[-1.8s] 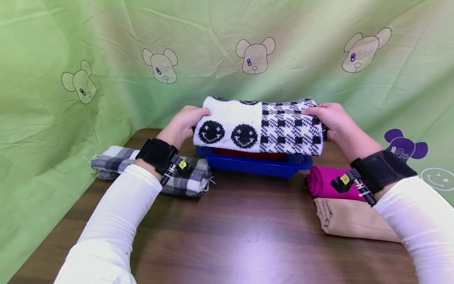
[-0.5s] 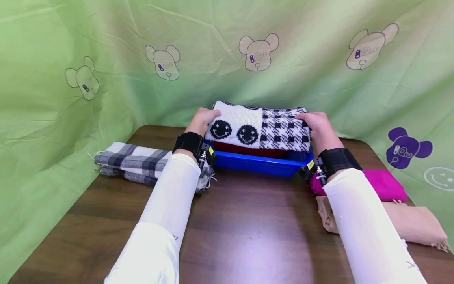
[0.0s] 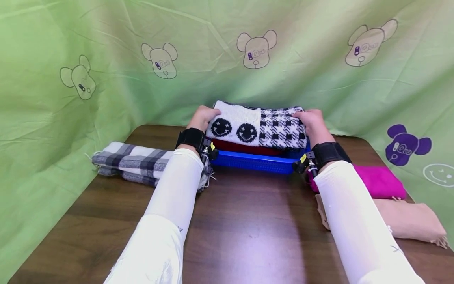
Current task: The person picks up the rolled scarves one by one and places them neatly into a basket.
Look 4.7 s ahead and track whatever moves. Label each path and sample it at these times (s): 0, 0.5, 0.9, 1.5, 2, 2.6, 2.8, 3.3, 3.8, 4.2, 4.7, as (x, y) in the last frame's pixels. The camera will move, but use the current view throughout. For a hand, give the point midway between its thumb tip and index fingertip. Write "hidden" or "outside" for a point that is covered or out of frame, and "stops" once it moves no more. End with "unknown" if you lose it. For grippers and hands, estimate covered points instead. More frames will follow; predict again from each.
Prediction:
left hand: (218, 112) (219, 118) (219, 120) (218, 122) (214, 118) (211, 132) (211, 138) (212, 152) (214, 169) (215, 181) (206, 189)
right hand: (301, 112) (298, 114) (297, 118) (296, 122) (301, 119) (292, 138) (291, 144) (290, 157) (283, 172) (272, 186) (260, 197)

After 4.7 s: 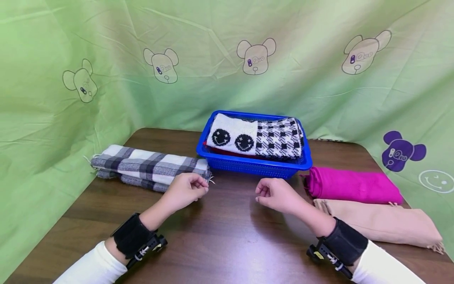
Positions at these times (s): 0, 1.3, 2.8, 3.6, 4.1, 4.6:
left hand: (206, 192) (149, 156) (115, 146) (106, 155) unknown
right hand: (259, 200) (225, 195) (213, 181) (205, 175) (196, 174) (197, 175)

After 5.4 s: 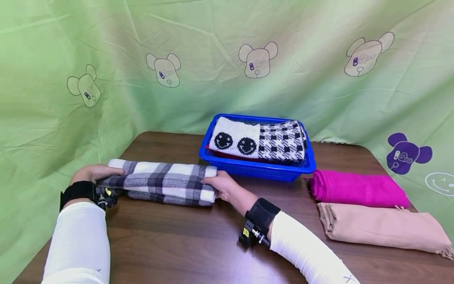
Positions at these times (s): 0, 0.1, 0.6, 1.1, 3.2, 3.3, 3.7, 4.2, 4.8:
gray and white plaid scarf: (161, 182) (161, 183) (158, 184) (157, 187) (164, 184) (166, 184) (174, 182) (179, 181) (191, 180)
right hand: (201, 182) (202, 182) (204, 183) (205, 186) (219, 181) (222, 181) (230, 179) (236, 179) (249, 178)

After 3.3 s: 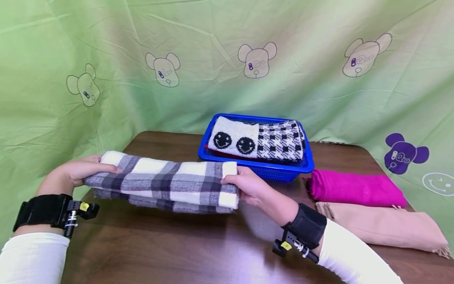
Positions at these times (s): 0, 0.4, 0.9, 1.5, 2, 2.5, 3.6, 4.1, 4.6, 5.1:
gray and white plaid scarf: (165, 183) (173, 182) (178, 180) (190, 179) (202, 177) (213, 175) (246, 162) (253, 149) (256, 141) (254, 142)
left hand: (114, 170) (121, 168) (126, 167) (138, 165) (148, 165) (158, 162) (192, 148) (201, 135) (207, 129) (209, 134)
right hand: (220, 181) (229, 178) (235, 179) (248, 178) (259, 175) (271, 173) (304, 158) (310, 147) (309, 137) (302, 141)

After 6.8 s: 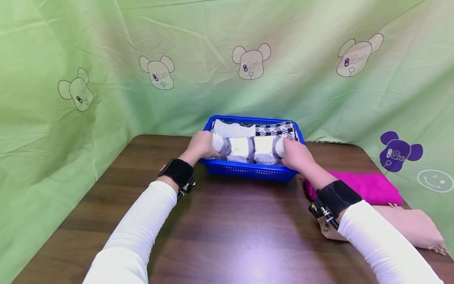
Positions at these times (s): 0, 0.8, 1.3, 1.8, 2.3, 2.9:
left hand: (215, 150) (204, 140) (196, 148) (203, 166) (228, 185) (270, 204)
right hand: (287, 155) (297, 153) (310, 160) (322, 166) (331, 171) (344, 173)

